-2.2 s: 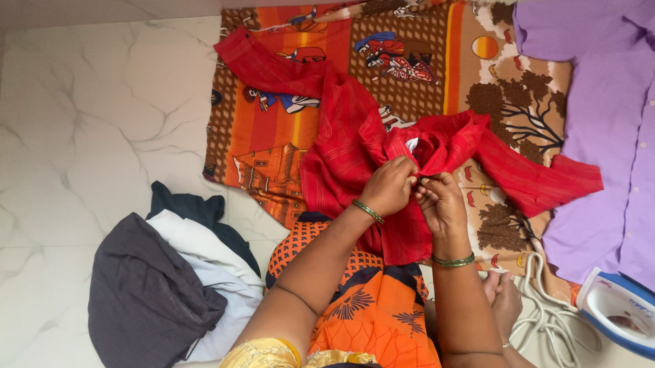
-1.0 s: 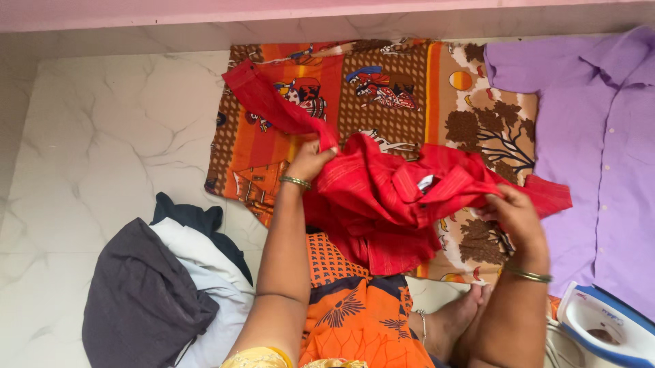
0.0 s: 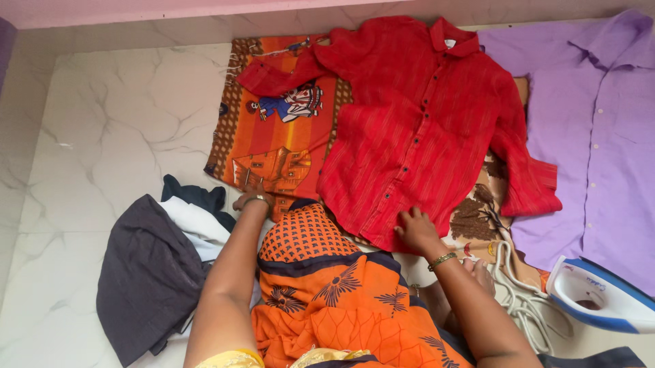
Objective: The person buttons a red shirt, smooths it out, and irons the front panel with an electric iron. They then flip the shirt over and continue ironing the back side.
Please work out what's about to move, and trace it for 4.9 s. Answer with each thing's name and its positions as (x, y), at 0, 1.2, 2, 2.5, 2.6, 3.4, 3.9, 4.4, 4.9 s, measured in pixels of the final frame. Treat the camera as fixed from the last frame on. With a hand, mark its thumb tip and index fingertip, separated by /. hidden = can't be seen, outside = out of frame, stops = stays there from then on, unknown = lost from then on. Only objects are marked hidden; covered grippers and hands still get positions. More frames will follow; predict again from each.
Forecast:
red striped button-up shirt: (411, 131) (413, 129) (445, 76) (419, 123) (421, 123) (416, 122) (413, 129) stops
left hand: (271, 198)/(256, 183) (332, 173)/(334, 171) (322, 71)/(322, 78) (351, 169)/(349, 172) (351, 167)/(349, 168) (326, 168)/(315, 158) (385, 206)/(383, 189) (392, 224)/(396, 204) (350, 165)/(334, 151)
right hand: (396, 229)/(401, 212) (432, 221)/(425, 214) (549, 126)/(567, 113) (462, 210)/(464, 207) (462, 211)/(463, 209) (473, 205)/(481, 203) (506, 183)/(515, 186) unknown

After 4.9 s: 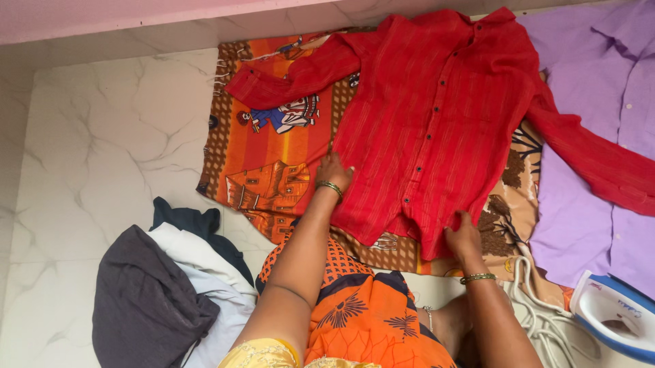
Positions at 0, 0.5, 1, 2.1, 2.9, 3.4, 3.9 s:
left hand: (354, 171)/(336, 154) (355, 183)/(340, 167) (336, 177)/(328, 163) (342, 167)/(326, 154) (335, 159)/(328, 151) (332, 161)/(330, 155) (340, 151)/(342, 143)
right hand: (448, 225)/(463, 209) (449, 233)/(462, 212) (465, 234)/(472, 215) (462, 231)/(472, 225) (367, 137)/(377, 116) (356, 130)/(366, 110) (349, 109)/(355, 90)

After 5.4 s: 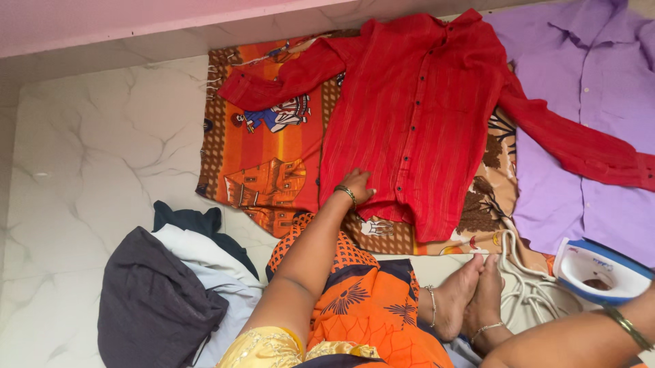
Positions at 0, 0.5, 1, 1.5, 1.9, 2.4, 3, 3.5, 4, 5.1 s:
blue and white electric iron: (604, 272) (614, 277) (603, 266) (536, 196) (441, 195) (437, 194) (436, 194) (440, 181) (443, 174) (445, 157)
left hand: (374, 191)/(368, 172) (379, 195)/(369, 178) (388, 221)/(389, 207) (388, 203)/(384, 199) (393, 216)/(400, 193) (389, 220)/(398, 199) (388, 226)/(403, 201) (384, 230)/(402, 204) stops

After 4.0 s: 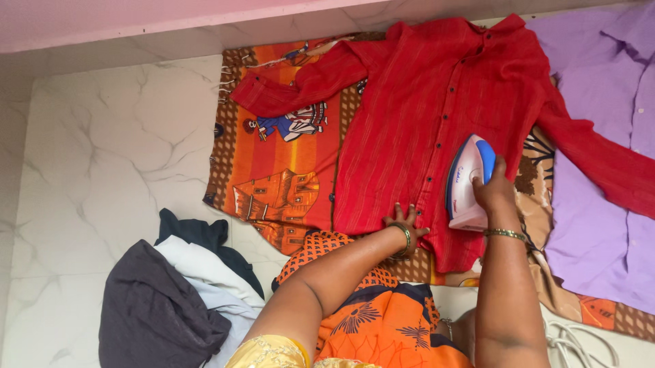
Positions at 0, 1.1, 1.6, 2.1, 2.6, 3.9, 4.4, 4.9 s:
blue and white electric iron: (471, 183) (473, 165) (463, 197) (466, 159) (465, 168) (475, 154) (463, 197) (464, 161)
right hand: (475, 179)/(503, 155) (476, 161)/(504, 135) (470, 200)/(494, 174) (470, 155)/(493, 129) (470, 166)/(492, 137) (482, 148)/(508, 125) (469, 198)/(494, 174) (471, 157)/(492, 133)

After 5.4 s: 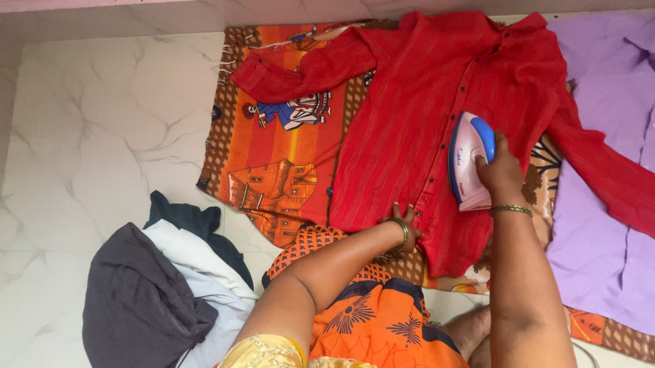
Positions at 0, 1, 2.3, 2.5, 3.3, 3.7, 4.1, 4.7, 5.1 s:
blue and white electric iron: (473, 162) (478, 154) (479, 165) (484, 151) (467, 212) (476, 182) (482, 161) (466, 220) (465, 225)
left hand: (407, 255)/(423, 234) (404, 246)/(420, 232) (411, 247)/(422, 234) (410, 248)/(420, 235) (419, 240)/(433, 221) (414, 247)/(423, 229) (414, 245)/(422, 224) (415, 231)/(420, 212) (362, 173)/(345, 152)
right hand: (478, 158)/(499, 131) (487, 150)/(510, 127) (488, 162)/(511, 142) (497, 148)/(522, 127) (475, 215)/(495, 189) (484, 182)/(508, 158) (491, 159)/(516, 134) (473, 223)/(494, 196) (471, 225)/(496, 199)

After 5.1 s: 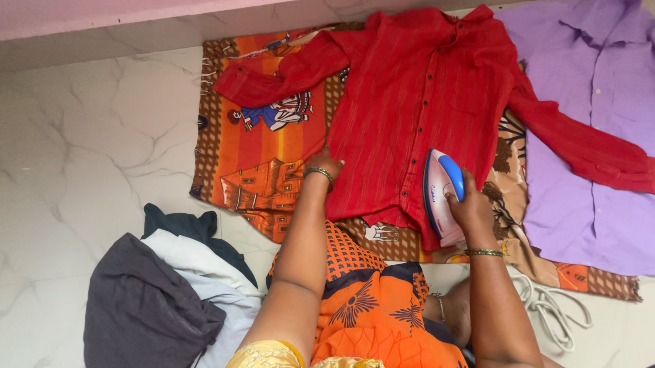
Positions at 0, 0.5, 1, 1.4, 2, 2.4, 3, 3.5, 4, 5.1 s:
blue and white electric iron: (444, 196) (406, 182) (374, 178) (377, 165) (374, 144) (373, 174) (369, 154) (370, 152) (370, 176) (371, 179)
left hand: (343, 162)/(325, 146) (332, 171)/(317, 154) (328, 177)/(318, 158) (331, 170)/(321, 158) stops
right hand: (449, 195)/(467, 169) (406, 181)/(428, 149) (374, 175)/(389, 147) (378, 163)/(394, 137) (376, 141)/(390, 116) (372, 174)/(385, 148) (371, 153)/(382, 127) (371, 149)/(383, 121) (371, 178)/(382, 149) (371, 180)/(382, 151)

